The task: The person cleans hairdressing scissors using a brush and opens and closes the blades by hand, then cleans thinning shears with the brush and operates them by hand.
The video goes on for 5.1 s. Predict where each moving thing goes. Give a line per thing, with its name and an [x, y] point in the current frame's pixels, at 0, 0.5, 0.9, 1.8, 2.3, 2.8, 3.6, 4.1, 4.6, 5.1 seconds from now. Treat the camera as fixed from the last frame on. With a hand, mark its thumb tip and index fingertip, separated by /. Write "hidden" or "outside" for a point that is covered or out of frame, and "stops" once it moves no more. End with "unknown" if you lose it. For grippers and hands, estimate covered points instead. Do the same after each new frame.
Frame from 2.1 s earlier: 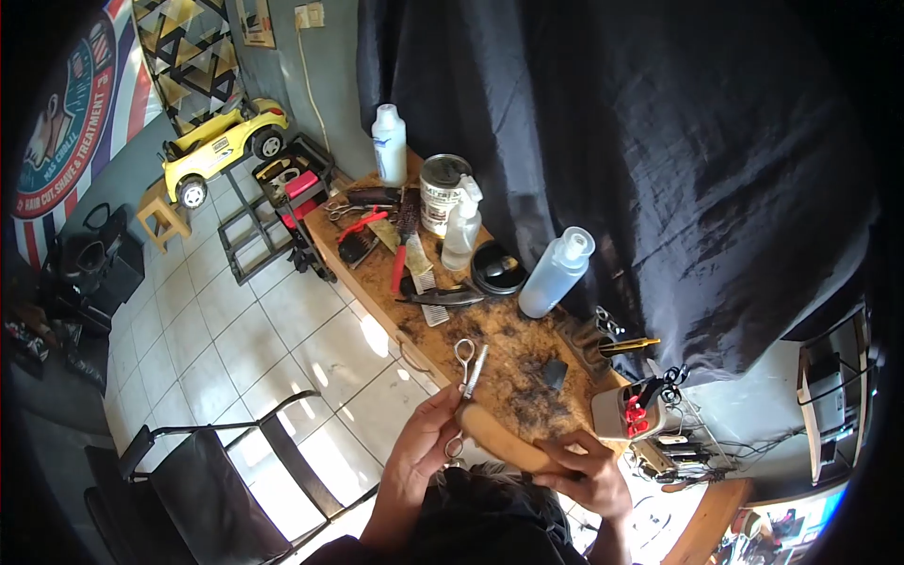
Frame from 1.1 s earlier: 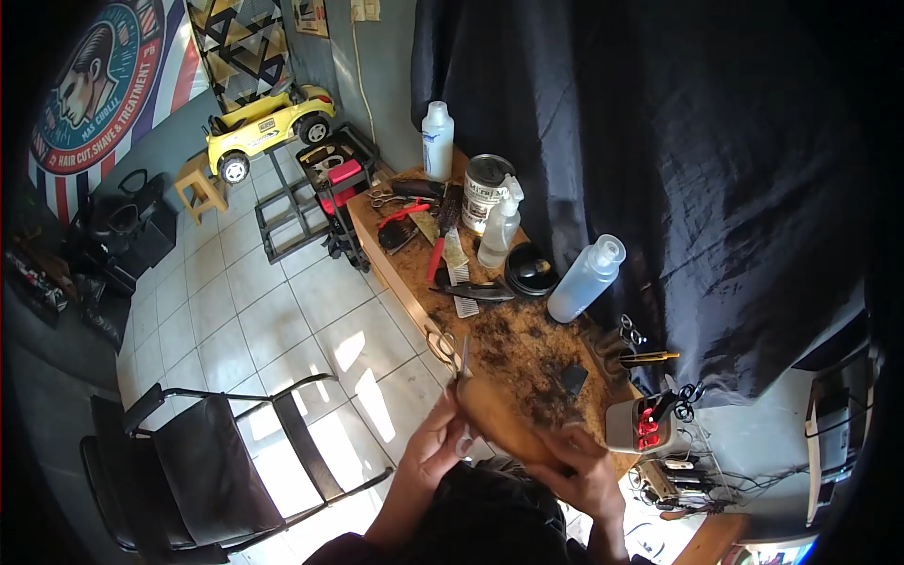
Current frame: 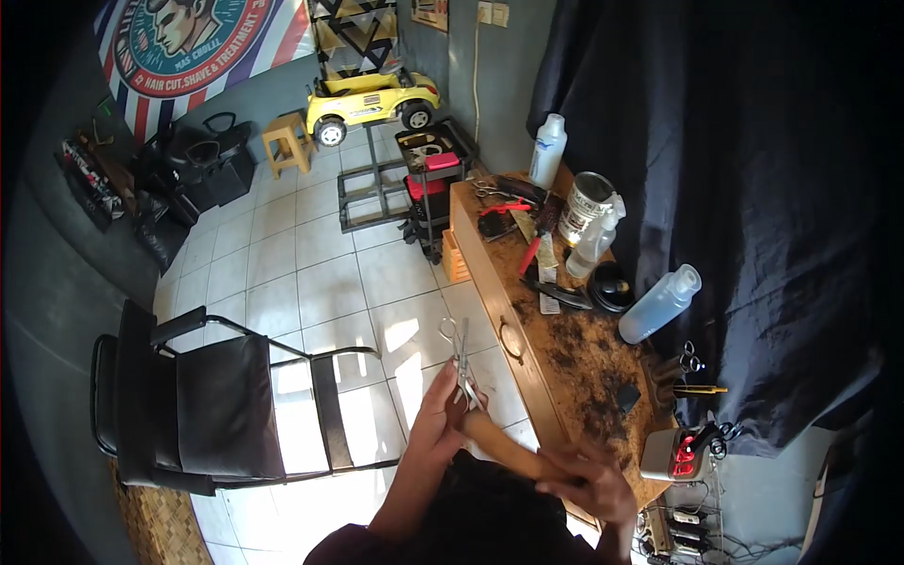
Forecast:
silver thinning shears: [462, 373] [488, 379] [506, 393] [522, 451] [500, 464] [518, 462] [491, 459] [429, 466] [419, 464] [448, 466]
wooden brush: [514, 452] [523, 447] [594, 438] [594, 410] [554, 444] [579, 402] [519, 481] [510, 504] [520, 505] [516, 536]
left hand: [449, 369]/[463, 366] [474, 390]/[484, 371] [495, 390]/[503, 370] [514, 460]/[519, 434] [491, 470]/[491, 440] [509, 471]/[515, 440] [483, 476]/[489, 454] [419, 472]/[420, 444] [407, 465]/[406, 427] [437, 465]/[435, 424]
right hand: [548, 481]/[554, 441] [555, 484]/[564, 444] [593, 487]/[610, 450] [608, 455]/[623, 414] [585, 481]/[589, 439] [594, 457]/[606, 413] [568, 497]/[555, 463] [563, 513]/[547, 484] [568, 509]/[555, 480] [567, 531]/[546, 508]

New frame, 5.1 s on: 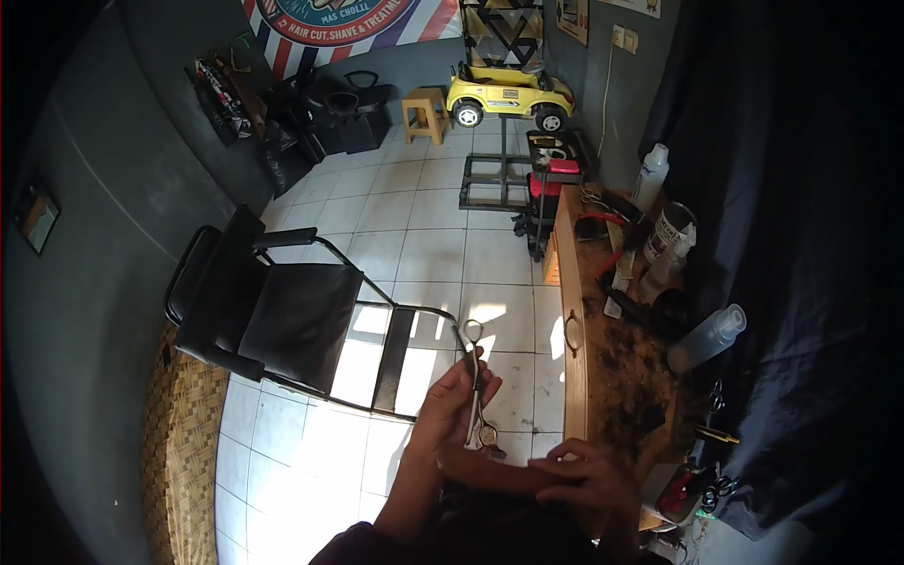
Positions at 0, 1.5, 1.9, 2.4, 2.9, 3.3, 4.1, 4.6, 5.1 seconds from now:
silver thinning shears: [476, 387] [536, 423] [517, 405] [508, 405] [536, 447] [583, 471] [626, 517] [625, 522] [634, 554]
wooden brush: [501, 476] [609, 359] [528, 440] [527, 438] [630, 410] [628, 443] [623, 451] stops
left hand: [469, 379]/[481, 352] [528, 426]/[545, 407] [510, 401]/[525, 390] [465, 385]/[505, 385] [538, 451]/[540, 428] [581, 475]/[588, 456] [614, 522]/[624, 518] [625, 526]/[633, 527] [641, 545]/[661, 529]
right hand: [544, 494]/[537, 459] [606, 421]/[626, 377] [564, 475]/[558, 440] [567, 468]/[566, 435] [625, 463]/[641, 436] [605, 489]/[625, 472] [604, 529]/[645, 532] [590, 524]/[628, 525] [611, 545]/[638, 552]

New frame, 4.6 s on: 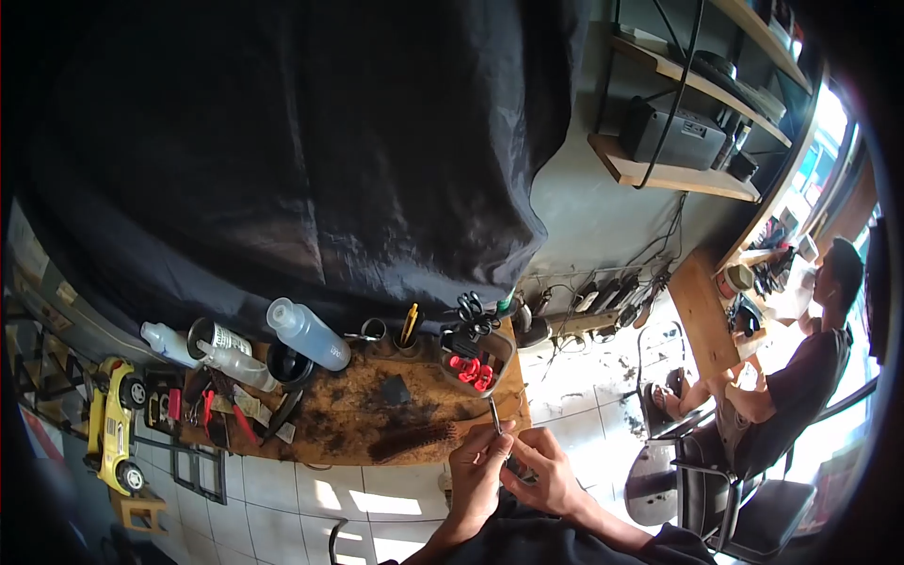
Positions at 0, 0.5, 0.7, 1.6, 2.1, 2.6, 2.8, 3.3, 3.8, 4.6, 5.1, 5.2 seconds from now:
silver thinning shears: [501, 438] [542, 416] [552, 382] [539, 302] [533, 311] [512, 309] [518, 333] [510, 388] [523, 400] [528, 358] [538, 389] [537, 387]
left hand: [505, 439]/[508, 426] [528, 424]/[513, 391] [489, 404]/[485, 359] [406, 335]/[465, 266] [397, 306]/[484, 282] [390, 294]/[480, 277] [386, 292]/[472, 272] [393, 297]/[489, 273] [422, 301]/[499, 280] [434, 330]/[490, 303] [493, 364]/[486, 348] [491, 363]/[486, 346]
right hand: [504, 474]/[505, 435] [530, 442]/[541, 403] [551, 404]/[556, 379] [569, 288]/[554, 258] [565, 282]/[552, 254] [546, 304]/[531, 269] [555, 380]/[512, 325] [541, 440]/[487, 416] [575, 458]/[519, 442] [580, 428]/[536, 419] [594, 441]/[550, 436] [593, 438]/[550, 436]

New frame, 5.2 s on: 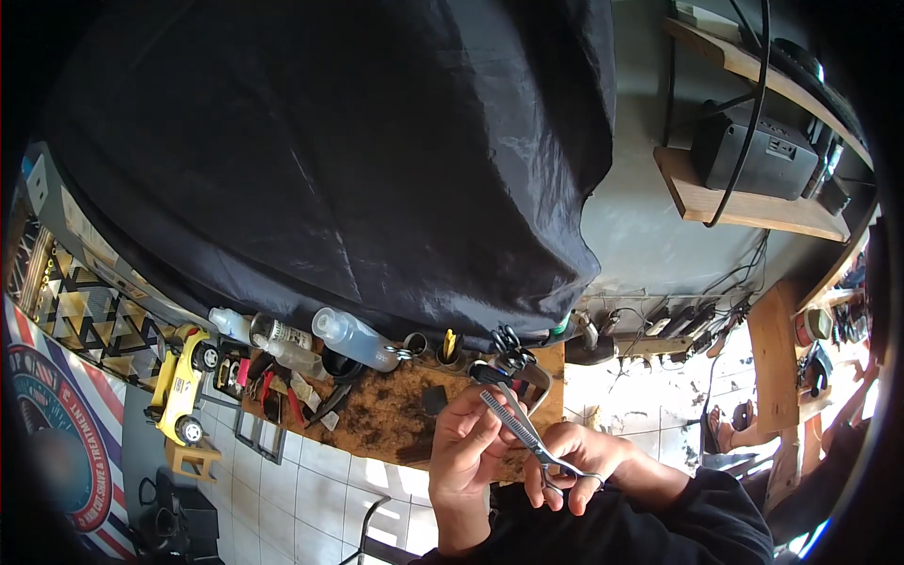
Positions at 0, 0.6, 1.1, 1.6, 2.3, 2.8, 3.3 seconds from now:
silver thinning shears: [538, 449] [541, 452] [548, 451] [566, 421] [525, 402] [521, 411] [471, 405]
left hand: [490, 418]/[494, 398] [486, 422]/[492, 393] [424, 377]/[491, 338] [426, 377]/[488, 338] [497, 396]/[481, 377] [362, 421]/[427, 357] [483, 414]/[482, 398]
right hand: [573, 519]/[535, 500] [594, 514]/[536, 501] [592, 521]/[547, 495] [530, 473]/[541, 430] [535, 415]/[534, 356] [545, 399]/[549, 380] [501, 417]/[489, 393]

